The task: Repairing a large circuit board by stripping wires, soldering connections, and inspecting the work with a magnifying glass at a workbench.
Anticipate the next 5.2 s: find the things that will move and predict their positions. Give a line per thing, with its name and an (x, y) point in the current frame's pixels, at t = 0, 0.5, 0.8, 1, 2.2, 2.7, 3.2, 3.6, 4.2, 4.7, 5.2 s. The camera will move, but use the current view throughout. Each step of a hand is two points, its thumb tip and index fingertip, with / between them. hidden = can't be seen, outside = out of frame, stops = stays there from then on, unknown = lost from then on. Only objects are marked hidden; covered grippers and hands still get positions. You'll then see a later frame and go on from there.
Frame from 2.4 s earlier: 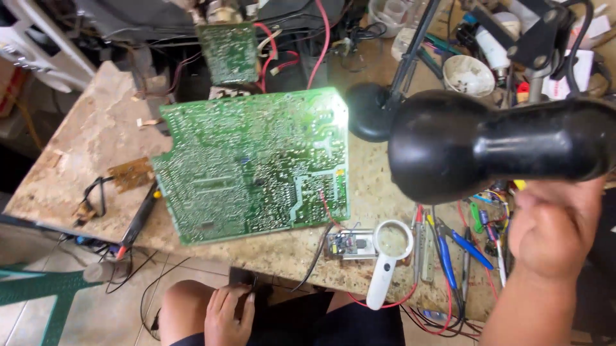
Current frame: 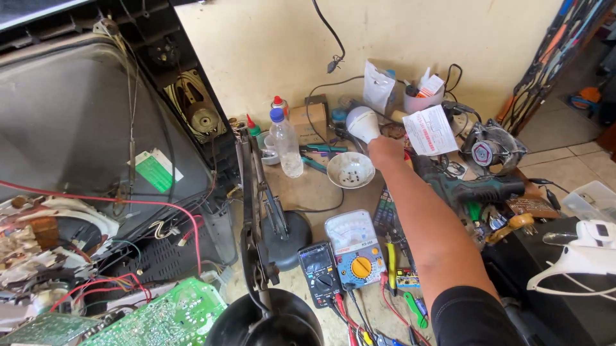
small green terminal block: hidden hidden (384, 135) (388, 169) outside outside outside outside outside outside outside
right hand: (376, 152)/(376, 154) (376, 124)/(374, 122) (383, 119)/(383, 119) (385, 153)/(387, 154) outside outside outside outside outside outside outside

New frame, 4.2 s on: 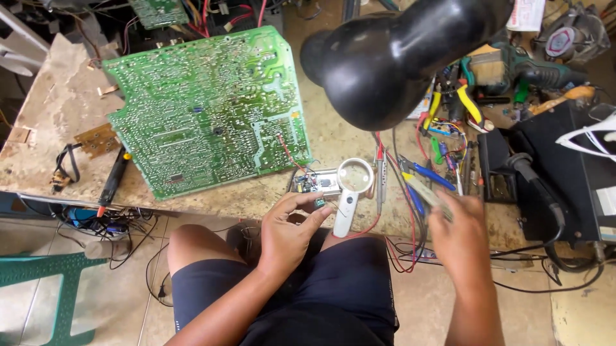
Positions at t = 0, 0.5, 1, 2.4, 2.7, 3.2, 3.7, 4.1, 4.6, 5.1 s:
small green terminal block: (320, 203) (319, 195) (319, 193) (349, 192) (352, 194) (354, 192) (364, 196) (370, 197) (372, 198) (380, 202)
translucent tool with yellow tip: (425, 191) (393, 219) (359, 222) (378, 220) (380, 224) (378, 219) (384, 228) (389, 227) (389, 226) (400, 228)
left hand: (330, 208)/(320, 192) (329, 199)/(322, 185) (323, 201)/(317, 186) (345, 195)/(347, 185) (349, 198)/(349, 187) (350, 195)/(352, 186) (362, 199)/(362, 188) (365, 200)/(367, 193) (369, 200)/(370, 195) (379, 202)/(379, 193)
right hand: (437, 213)/(439, 194) (404, 236)/(408, 219) (368, 239)/(374, 221) (387, 239)/(388, 218) (383, 239)/(383, 217) (377, 233)/(383, 211) (382, 239)/(384, 213) (387, 236)/(386, 213) (389, 235)/(388, 213) (397, 234)/(404, 215)

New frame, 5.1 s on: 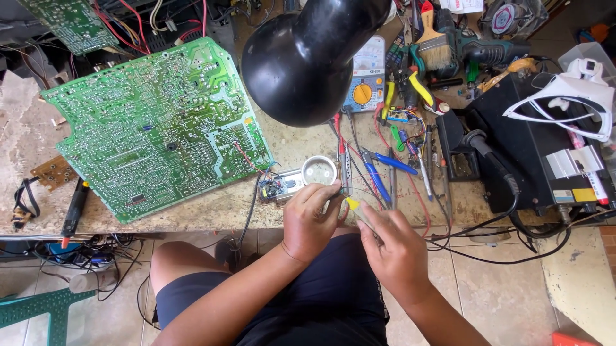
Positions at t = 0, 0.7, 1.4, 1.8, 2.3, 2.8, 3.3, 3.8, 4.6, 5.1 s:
small green terminal block: (342, 194) (348, 187) (351, 185) (353, 180) (375, 169) (363, 170) (361, 164) (356, 166) (355, 167) (355, 173)
translucent tool with yellow tip: (365, 217) (390, 198) (393, 186) (385, 188) (416, 179) (471, 168) (387, 199) (384, 195) (376, 195) (375, 199)
left hand: (342, 195)/(339, 185) (348, 187)/(345, 186) (347, 183)/(349, 187) (348, 178)/(351, 180) (371, 168)/(373, 169) (367, 177)/(364, 165) (368, 174)/(359, 162) (360, 178)/(354, 164) (351, 173)/(353, 163) (352, 176)/(352, 169)
right hand: (361, 223)/(364, 203) (359, 201)/(361, 202) (362, 184)/(365, 182) (365, 182)/(374, 177) (404, 171)/(409, 172) (445, 167)/(450, 168) (380, 209)/(383, 187) (380, 203)/(380, 181) (370, 201)/(373, 181) (369, 203)/(369, 185)

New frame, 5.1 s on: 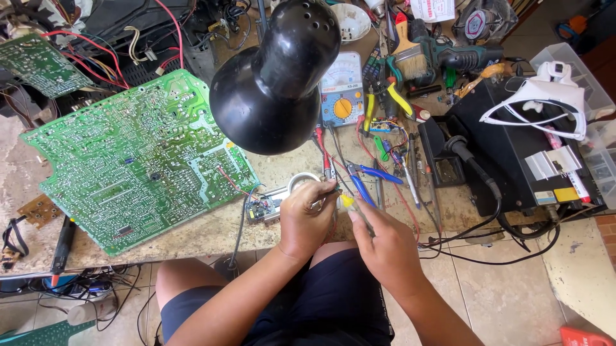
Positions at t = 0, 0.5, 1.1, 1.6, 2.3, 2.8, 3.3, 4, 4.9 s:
small green terminal block: (338, 189) (335, 190) (335, 193) (347, 194) (327, 186) (329, 188) (328, 198) (326, 203) (322, 207)
translucent tool with yellow tip: (359, 213) (360, 213) (385, 195) (399, 200) (353, 213) (351, 217) (350, 228) (347, 224) (362, 234)
left hand: (335, 192)/(334, 186) (333, 193)/(331, 185) (329, 194)/(334, 195) (343, 195)/(344, 196) (333, 195)/(326, 184) (333, 196)/(327, 186) (329, 201)/(322, 197) (328, 206)/(320, 207) (327, 207)/(319, 210)
right hand: (354, 219)/(353, 200) (347, 214)/(355, 194) (352, 190)/(352, 188) (367, 192)/(364, 190) (345, 220)/(346, 196) (344, 224)/(339, 208) (339, 234)/(345, 210) (347, 226)/(347, 218) (328, 216)/(337, 200)

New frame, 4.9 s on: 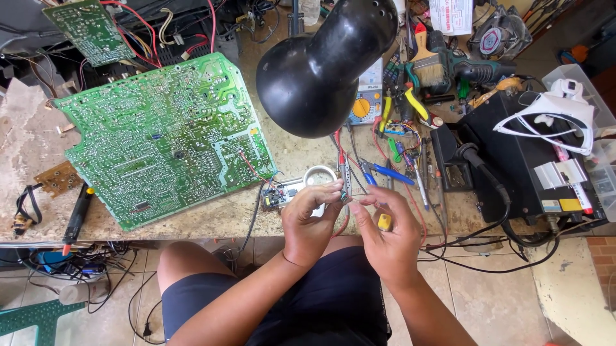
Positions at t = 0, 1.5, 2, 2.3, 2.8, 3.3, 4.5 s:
small green terminal block: (344, 196) (352, 199) (358, 190) (355, 194) (343, 195) (322, 213) (309, 223)
translucent tool with yellow tip: (384, 222) (395, 224) (425, 219) (407, 208) (387, 202) (359, 192) (359, 192)
left hand: (348, 196)/(341, 199) (350, 195)/(349, 197) (363, 200)/(355, 187) (357, 207)/(350, 192) (350, 208)/(345, 187) (327, 216)/(327, 223) (313, 225)/(307, 225)
right hand: (351, 203)/(361, 189) (364, 205)/(364, 205) (391, 204)/(390, 199) (378, 205)/(373, 196) (363, 203)/(367, 185) (349, 198)/(349, 179) (388, 203)/(396, 194)

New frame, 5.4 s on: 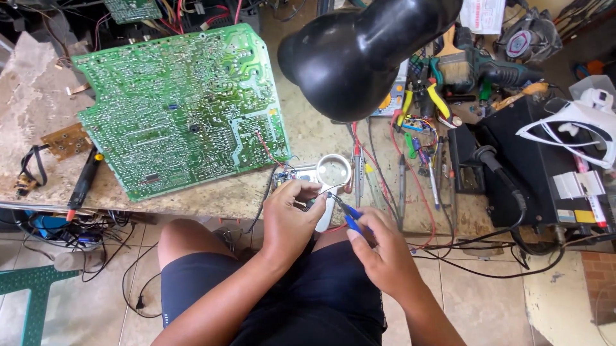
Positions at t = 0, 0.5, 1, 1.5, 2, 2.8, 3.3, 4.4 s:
small green terminal block: (322, 195) (320, 195) (325, 197) (327, 199) (329, 200) (335, 204) stops
blue-handled cutting pliers: (350, 214) (349, 215) (354, 216) (351, 215) (353, 217) (363, 228) stops
left hand: (323, 195)/(321, 193) (328, 197)/(317, 186) (339, 204)/(321, 188) (340, 207)/(324, 191) (343, 208)/(328, 194) (339, 213)/(331, 201) (338, 217)/(333, 196) (339, 211)/(334, 196)
right hand: (353, 232)/(357, 234) (350, 230)/(356, 234) (354, 231)/(358, 232) (352, 232)/(355, 231) (353, 233)/(356, 232) (361, 240)/(365, 240) (359, 242)/(364, 240) (355, 240)/(358, 239)

